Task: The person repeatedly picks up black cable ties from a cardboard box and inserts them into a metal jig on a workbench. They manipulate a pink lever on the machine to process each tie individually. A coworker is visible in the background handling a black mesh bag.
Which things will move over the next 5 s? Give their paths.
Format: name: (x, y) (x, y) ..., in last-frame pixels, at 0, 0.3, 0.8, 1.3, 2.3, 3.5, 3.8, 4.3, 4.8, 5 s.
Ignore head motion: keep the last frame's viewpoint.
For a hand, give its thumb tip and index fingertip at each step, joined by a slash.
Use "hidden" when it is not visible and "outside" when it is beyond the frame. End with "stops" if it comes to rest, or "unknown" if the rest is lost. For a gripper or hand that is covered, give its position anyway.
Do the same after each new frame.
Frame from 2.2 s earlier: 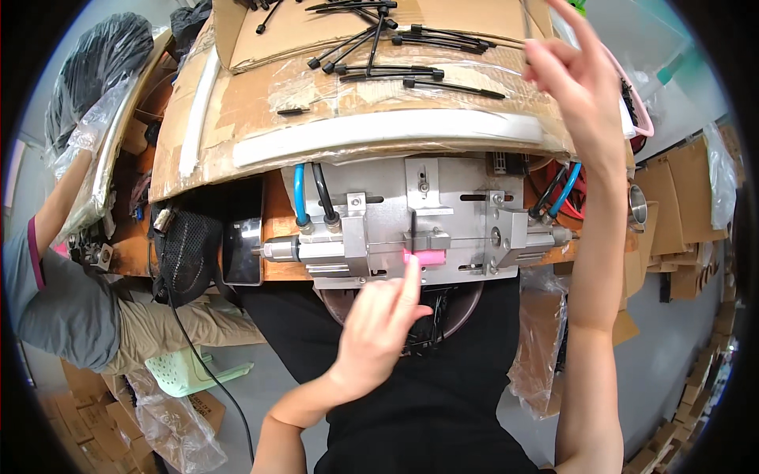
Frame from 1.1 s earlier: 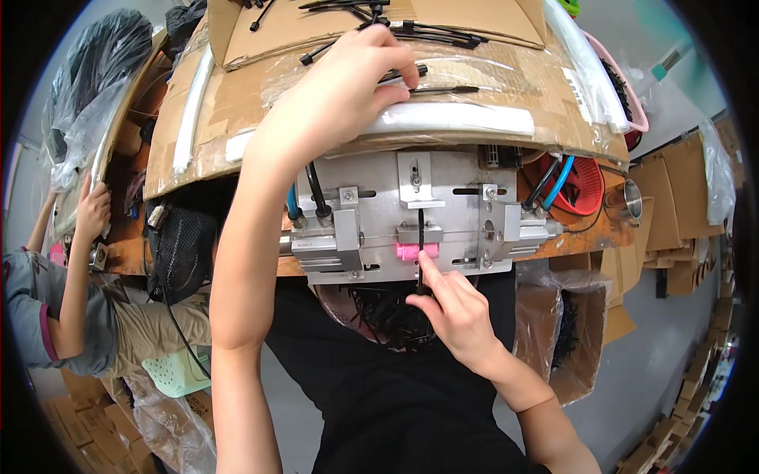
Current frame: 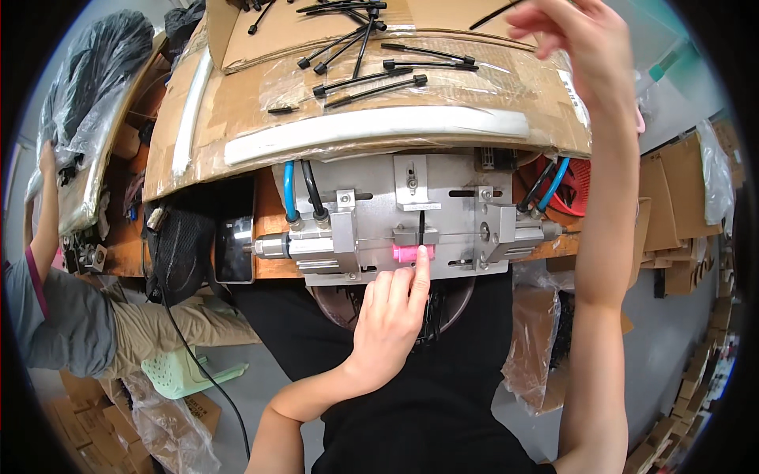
black cable tie: (422, 235) (409, 235) (401, 268) hidden hidden hidden hidden hidden hidden hidden
black cable tie: (498, 13) (578, 48) (410, 249) (406, 260) hidden hidden hidden hidden hidden hidden
black cable tie: (377, 90) (377, 90) (394, 80) (397, 128) (409, 256) hidden hidden hidden hidden hidden
black cable tie: (427, 53) (427, 53) (427, 53) (408, 54) (425, 250) hidden hidden hidden hidden hidden
black cable tie: (362, 81) (362, 81) hidden hidden (362, 93) (402, 228) hidden hidden hidden hidden
black cable tie: (429, 65) (429, 65) (429, 65) (429, 65) (429, 65) (493, 191) (410, 250) (387, 264) hidden hidden
black cable tie: (332, 46) (332, 46) (332, 46) (332, 46) (332, 46) (332, 46) (314, 51) (312, 75) (287, 76) (307, 92)
black cable tie: hidden hidden hidden hidden hidden hidden hidden hidden (372, 37) (427, 65)
left hand: (418, 296)/(422, 249) (409, 295)/(413, 248) (403, 88)/(381, 63) (408, 135)/(389, 120) (331, 117)/(338, 102) (410, 298)/(413, 241) (280, 68)/(293, 46) (285, 96)/(292, 72) (278, 102)/(281, 80) (311, 190)/(317, 151)
right hand: outside (618, 87)/(603, 66) (402, 298)/(411, 264) (455, 64)/(453, 48) (417, 302)/(425, 259) (461, 275)/(476, 257) (405, 300)/(410, 262) (391, 107)/(369, 79) (408, 43)/(403, 36) (475, 45)/(469, 31)

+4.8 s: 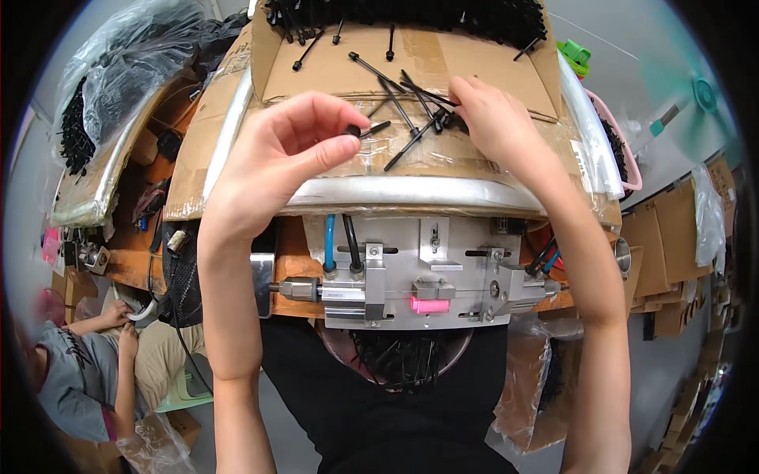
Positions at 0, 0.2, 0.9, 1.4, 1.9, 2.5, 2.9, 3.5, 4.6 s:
black cable tie: (370, 129) (397, 152) (436, 287) hidden hidden hidden hidden hidden hidden
black cable tie: hidden hidden (573, 249) (434, 298) hidden hidden hidden hidden hidden
black cable tie: hidden (366, 147) (366, 147) (359, 131) (370, 192) (436, 284) (439, 303) hidden hidden
black cable tie: (413, 142) (413, 142) (413, 142) (413, 142) (419, 123) (593, 159) (477, 302) (439, 310) hidden
black cable tie: (398, 107) (398, 107) (398, 107) (398, 107) (398, 107) (398, 107) (358, 110) (398, 228) hidden
black cable tie: (432, 95) (482, 137) (482, 137) (482, 137) (482, 137) (482, 137) (482, 137) (482, 137) (434, 299)
black cable tie: (421, 101) (421, 101) (421, 101) (421, 101) (421, 101) (421, 101) (421, 101) (421, 101) (398, 113)
left hand: (353, 150)/(358, 129) (369, 239)/(388, 208) (416, 342)/(437, 300) (316, 145)/(321, 134) (347, 268)/(360, 213) (434, 340)/(437, 298) (365, 160)/(367, 122) (397, 321)/(397, 260) (392, 142)/(393, 122)
right hand: (460, 105)/(457, 98) (524, 122)/(520, 107) (518, 311)/(546, 296) (424, 341)/(433, 303) (455, 98)/(446, 89) (627, 174)/(593, 150) (453, 349)/(462, 319) (505, 228)/(511, 192) (426, 343)/(433, 309)

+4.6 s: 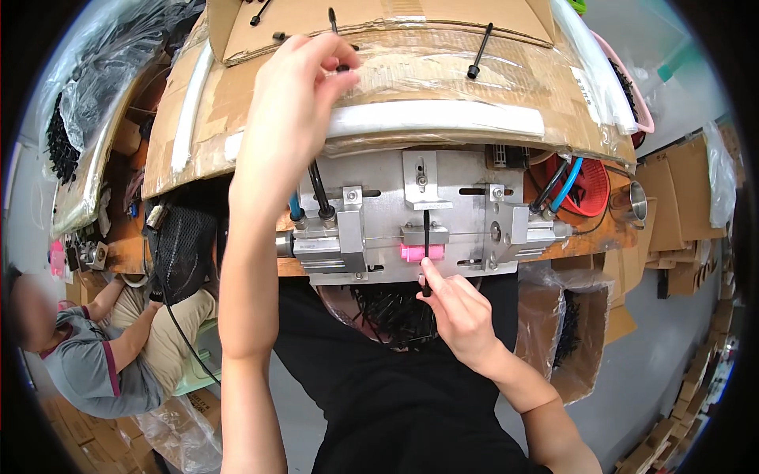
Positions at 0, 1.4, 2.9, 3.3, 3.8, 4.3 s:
black cable tie: (480, 51) (429, 245) hidden hidden hidden hidden
black cable tie: (285, 37) (315, 83) hidden hidden hidden hidden
black cable tie: hidden hidden hidden hidden (312, 59) (311, 42)
black cable tie: hidden hidden hidden hidden (315, 7) (379, 21)
left hand: (350, 75)/(348, 55) (263, 112)/(277, 87) (429, 313)/(436, 291) (430, 311)/(428, 304) (429, 320)/(438, 296) (459, 343)/(473, 320)
right hand: (422, 297)/(423, 258) (418, 299)/(427, 249) outside outside (363, 28)/(336, 29) (277, 117)/(274, 110)

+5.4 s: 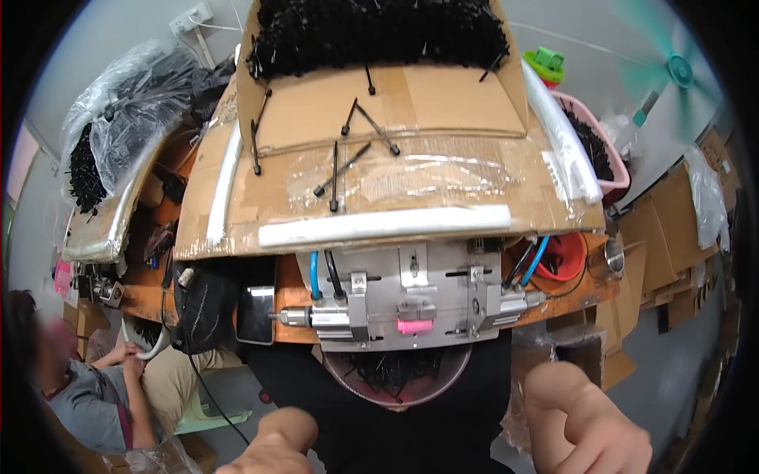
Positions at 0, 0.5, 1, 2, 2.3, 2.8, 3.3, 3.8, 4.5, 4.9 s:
black cable tie: (334, 175) (331, 161) (351, 185) (421, 306) (422, 326) hidden hidden hidden hidden hidden
black cable tie: (490, 70) (493, 69) (454, 151) (572, 216) (454, 322) (419, 320) hidden hidden hidden hidden
black cable tie: (343, 168) (343, 168) (343, 168) (343, 168) (343, 168) (347, 192) (420, 309) hidden hidden hidden
black cable tie: (377, 129) (377, 129) (377, 129) (377, 129) (377, 129) (377, 129) (399, 114) (429, 325) (419, 318) (417, 335)
black cable tie: (255, 148) (255, 148) (255, 148) (255, 148) (255, 148) (255, 148) (255, 148) (247, 147) (252, 187) (401, 305)
left hand: outside (319, 203)/(322, 186) (343, 222)/(345, 208) (410, 361)/(421, 320) (371, 280)/(381, 241) (337, 247)/(337, 214) (423, 360)/(420, 323) (261, 168)/(260, 146) (267, 229)/(266, 215) (396, 366)/(400, 320)

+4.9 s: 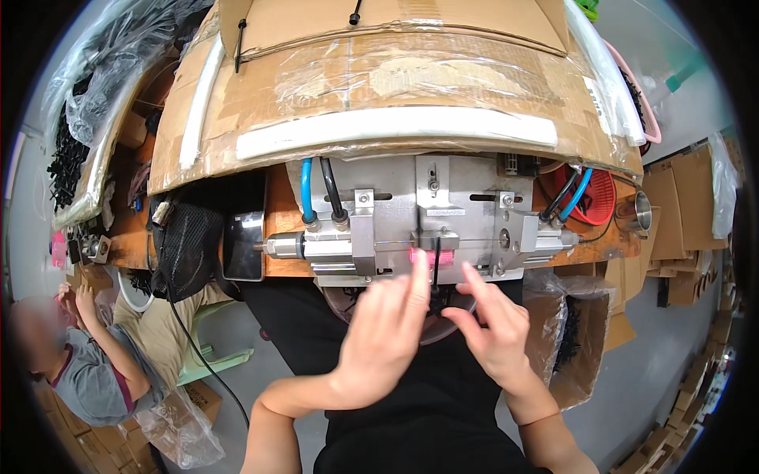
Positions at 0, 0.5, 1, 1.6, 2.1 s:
black cable tie: (419, 230) (439, 237) (433, 266) hidden hidden
black cable tie: (238, 46) (238, 46) (238, 46) (246, 44) (325, 66)
black cable tie: outside outside outside (435, 23) (502, 36)
left hand: (408, 305)/(418, 248) (422, 308)/(438, 253) (436, 313)/(449, 264) (244, 37)/(235, 34) (302, 63)/(300, 55)
right hand: (444, 309)/(463, 261) (465, 312)/(489, 266) (467, 77)/(450, 51) (459, 51)/(439, 41) (513, 82)/(500, 54)

